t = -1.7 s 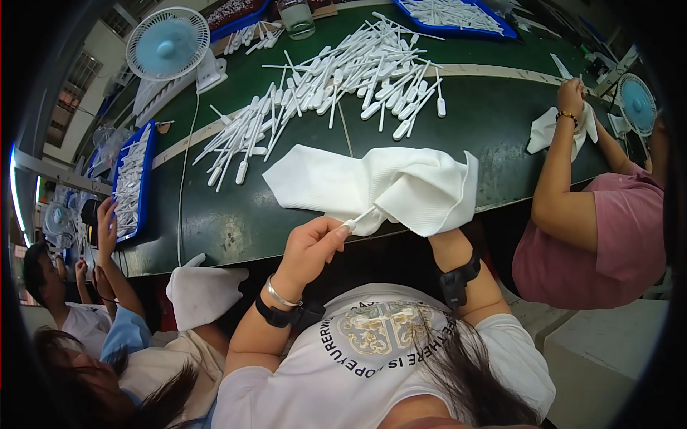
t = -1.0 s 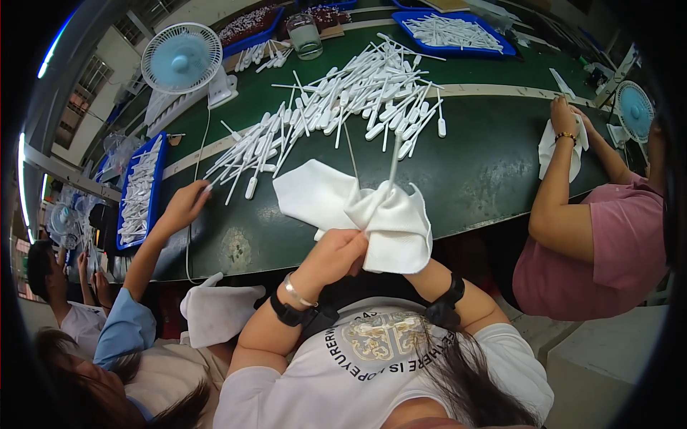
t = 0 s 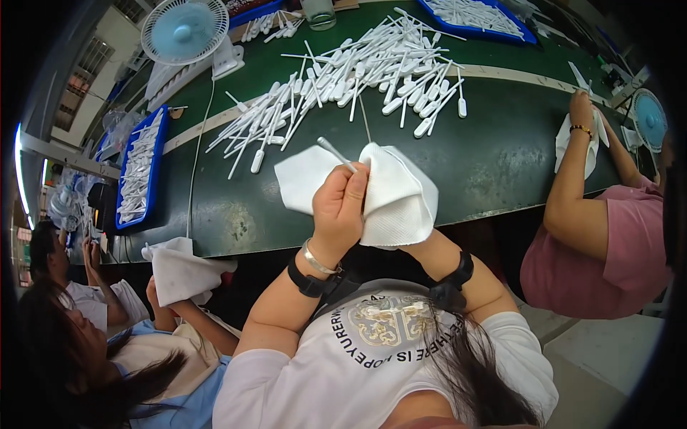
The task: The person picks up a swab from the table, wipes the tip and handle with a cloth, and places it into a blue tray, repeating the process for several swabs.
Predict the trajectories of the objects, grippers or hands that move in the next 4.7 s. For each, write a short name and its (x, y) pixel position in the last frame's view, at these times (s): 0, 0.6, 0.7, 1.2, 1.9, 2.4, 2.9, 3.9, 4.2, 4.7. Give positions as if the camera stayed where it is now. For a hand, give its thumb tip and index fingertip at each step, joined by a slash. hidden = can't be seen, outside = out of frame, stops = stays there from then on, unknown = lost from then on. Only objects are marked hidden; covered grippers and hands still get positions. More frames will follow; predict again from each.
white cloth: (381, 195) (383, 198) (390, 196) (411, 183) (401, 200) (391, 195) (393, 198) (386, 188) (387, 193) (385, 180)
white plastic swab: (346, 163) (346, 183) (351, 187) (382, 143) (441, 7) hidden hidden hidden hidden hidden
white plastic swab: (399, 100) (399, 100) (399, 100) (399, 100) (399, 100) (399, 100) (376, 105) (329, 180) (381, 169) (397, 207)
left hand: (358, 173)/(369, 176) (360, 186)/(367, 182) (371, 192)/(379, 189) (389, 155)/(399, 164) (445, 17)/(449, 14) (405, 91)/(398, 89) (379, 111)/(370, 112) (341, 203)/(348, 208) (380, 208)/(384, 208) (384, 225)/(385, 214)
right hand: (363, 189)/(370, 177) (369, 197)/(377, 163) (376, 202)/(383, 168) (392, 192)/(395, 161) (389, 232)/(380, 193) (394, 212)/(388, 175) (411, 175)/(407, 148) (422, 182)/(414, 151) (420, 192)/(410, 163) (432, 178)/(433, 150)

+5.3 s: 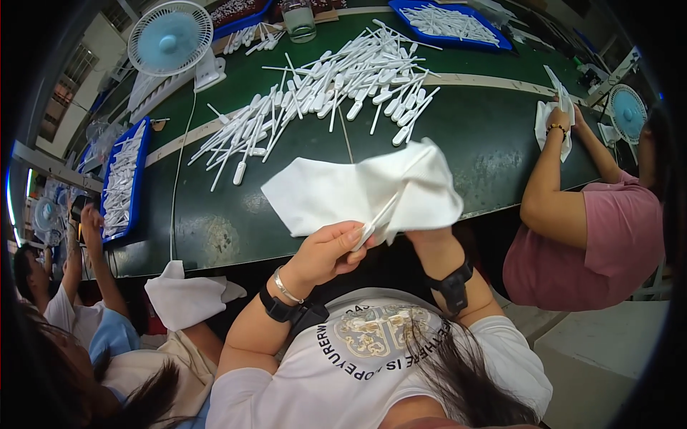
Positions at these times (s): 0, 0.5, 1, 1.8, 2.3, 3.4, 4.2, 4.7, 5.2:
white cloth: (367, 193) (361, 198) (363, 201) (358, 201) (343, 204) (360, 209) (344, 205) (357, 192) (376, 206)
white plastic swab: (378, 218) (366, 223) (355, 187) (338, 152) (310, 167) (300, 179) (305, 181) (384, 209) (402, 34)
left hand: (355, 226)/(370, 242) (343, 233)/(356, 250) (335, 218)/(350, 220) (341, 208)/(338, 182) (314, 161)/(322, 168) (273, 165)/(285, 168) (305, 178)/(312, 174) (372, 188)/(376, 178) (406, 49)/(401, 52)
right hand: (412, 186)/(411, 152) (407, 186)/(399, 159) (385, 199)/(383, 170) (356, 195)/(345, 186) (339, 211)/(334, 184) (359, 211)/(357, 184) (350, 198)/(352, 173) (360, 198)/(358, 175) (393, 207)/(387, 179)

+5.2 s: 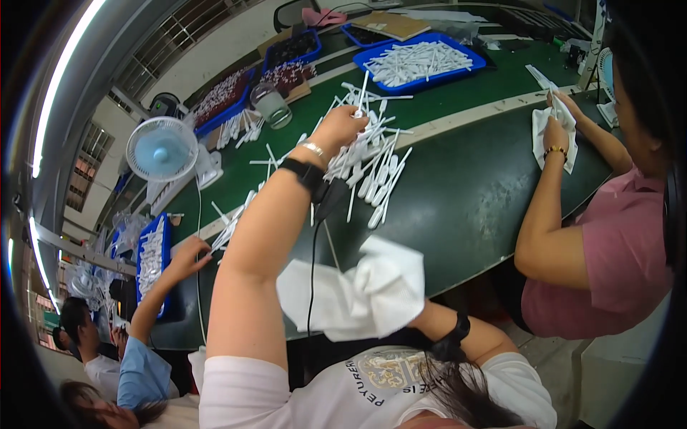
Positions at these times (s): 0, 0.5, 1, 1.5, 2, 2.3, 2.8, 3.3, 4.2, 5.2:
white cloth: (356, 292) (374, 292) (357, 289) (354, 288) (332, 291) (330, 293) (321, 300) (321, 300) (330, 304) (317, 301)
white plastic swab: (361, 102) (375, 72) hidden hidden hidden hidden hidden hidden hidden hidden
white plastic swab: (331, 193) (331, 193) (331, 193) (304, 206) (311, 281) (321, 291) (357, 267) (352, 277) (327, 259) (280, 275)
left hand: (368, 117)/(366, 120) (380, 79)/(377, 76) (340, 189)/(327, 194) (306, 239)/(312, 234) (324, 304)/(324, 306) (333, 314)/(329, 316) (347, 309)/(341, 303) (323, 307)/(338, 316) (325, 301)/(313, 274) (285, 275)/(296, 279)
right hand: (372, 291)/(365, 264) (372, 313)/(362, 279) (367, 299)/(360, 269) (374, 261)/(368, 245) (355, 281)/(343, 261) (355, 284)/(347, 269) (336, 308)/(335, 286) (340, 305)/(332, 287) (326, 302)/(324, 268) (311, 297)/(322, 288)

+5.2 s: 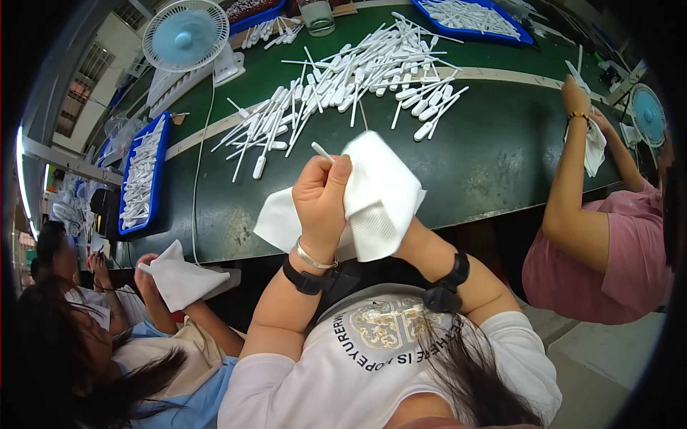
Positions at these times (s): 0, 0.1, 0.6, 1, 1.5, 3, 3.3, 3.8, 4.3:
white cloth: (365, 198) (367, 203) (369, 202) (386, 190) (391, 194) (408, 192) (393, 188) (397, 194) (389, 184)
white plastic swab: (331, 159) (333, 163) (328, 169) (349, 181) (348, 178) (446, 8) hidden hidden hidden
white plastic swab: hidden hidden hidden hidden hidden hidden hidden (412, 79) (366, 161)
left hand: (338, 158)/(346, 168) (336, 158)/(343, 169) (337, 163)/(343, 168) (377, 185)/(376, 181) (364, 180)/(373, 173) (442, 18)/(444, 12) (425, 86)/(418, 85) (404, 94)/(393, 89) (362, 187)/(374, 190)
right hand: (359, 191)/(374, 184) (347, 199)/(360, 190) (364, 186)/(359, 169) (379, 173)/(380, 150) (405, 165)/(392, 154) (398, 184)/(388, 167) (406, 182)/(394, 165) (410, 174)/(410, 154) (436, 174)/(429, 148)

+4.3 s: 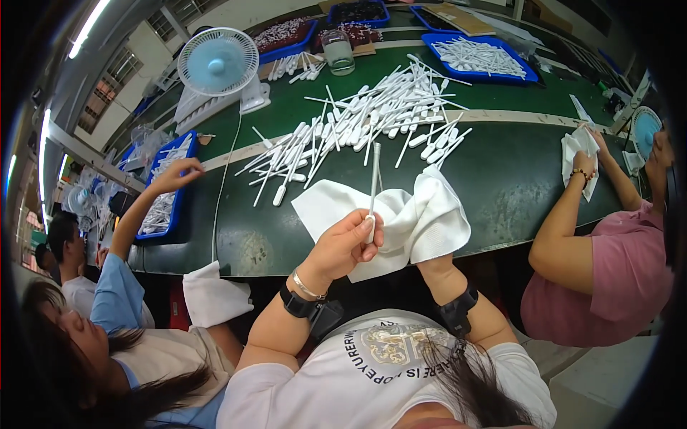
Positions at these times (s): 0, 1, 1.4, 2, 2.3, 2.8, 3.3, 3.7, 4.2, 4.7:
white cloth: (392, 220) (386, 223) (365, 224) (365, 230) (383, 224) (382, 228) (371, 235) (377, 234) (378, 225) (381, 222)
white plastic swab: (372, 198) (376, 210) (383, 202) (407, 217) (395, 242) (383, 252) (396, 222) (391, 223) (390, 242) (389, 241)
left hand: (367, 221)/(379, 225) (372, 240)/(380, 243) (374, 238)/(378, 234) (386, 249)/(387, 242) (381, 259)/(382, 255) (368, 254)/(382, 267) (375, 252)/(385, 253) (366, 254)/(374, 252) (377, 258)/(379, 253) (372, 257)/(377, 258)
right hand: (434, 212)/(430, 187) (416, 225)/(413, 197) (383, 235)/(375, 208) (384, 254)/(384, 225) (411, 228)/(412, 201) (411, 228)/(405, 206) (393, 234)/(400, 208) (396, 247)/(400, 214) (407, 227)/(411, 203) (415, 217)/(418, 198)

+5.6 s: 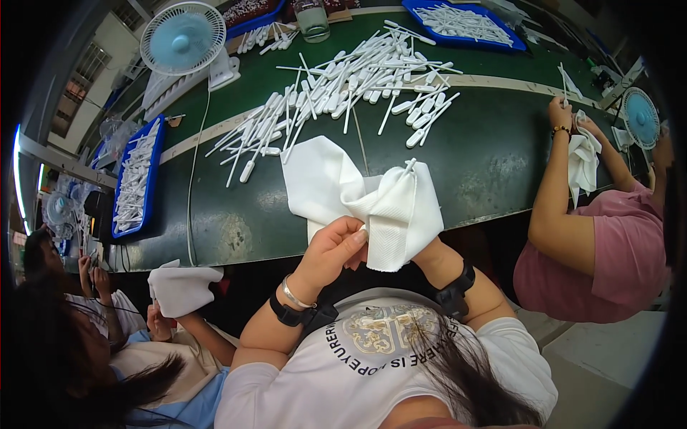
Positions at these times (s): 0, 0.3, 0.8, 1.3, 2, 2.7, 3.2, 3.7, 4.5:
white cloth: (367, 202) (375, 191) (371, 196) (375, 195) (377, 207) (359, 209) (355, 212) (366, 221) (385, 191)
white plastic swab: (386, 196) (376, 226) (359, 185) (362, 179) (341, 180) (328, 182) (320, 186) (328, 204) hidden
left hand: (359, 233)/(368, 236) (357, 241)/(361, 246) (339, 219)/(347, 223) (346, 217)/(354, 218) (345, 186)/(352, 181) (329, 178)/(340, 179) (318, 181)/(328, 178) (356, 206)/(359, 201) (390, 158)/(402, 149)
right hand: (369, 227)/(370, 192) (408, 190)/(412, 164) (401, 193)/(399, 172) (387, 204)/(388, 180) (357, 218)/(359, 186) (341, 222)/(335, 195) (356, 204)/(357, 182) (371, 181)/(363, 173) (396, 163)/(389, 146)

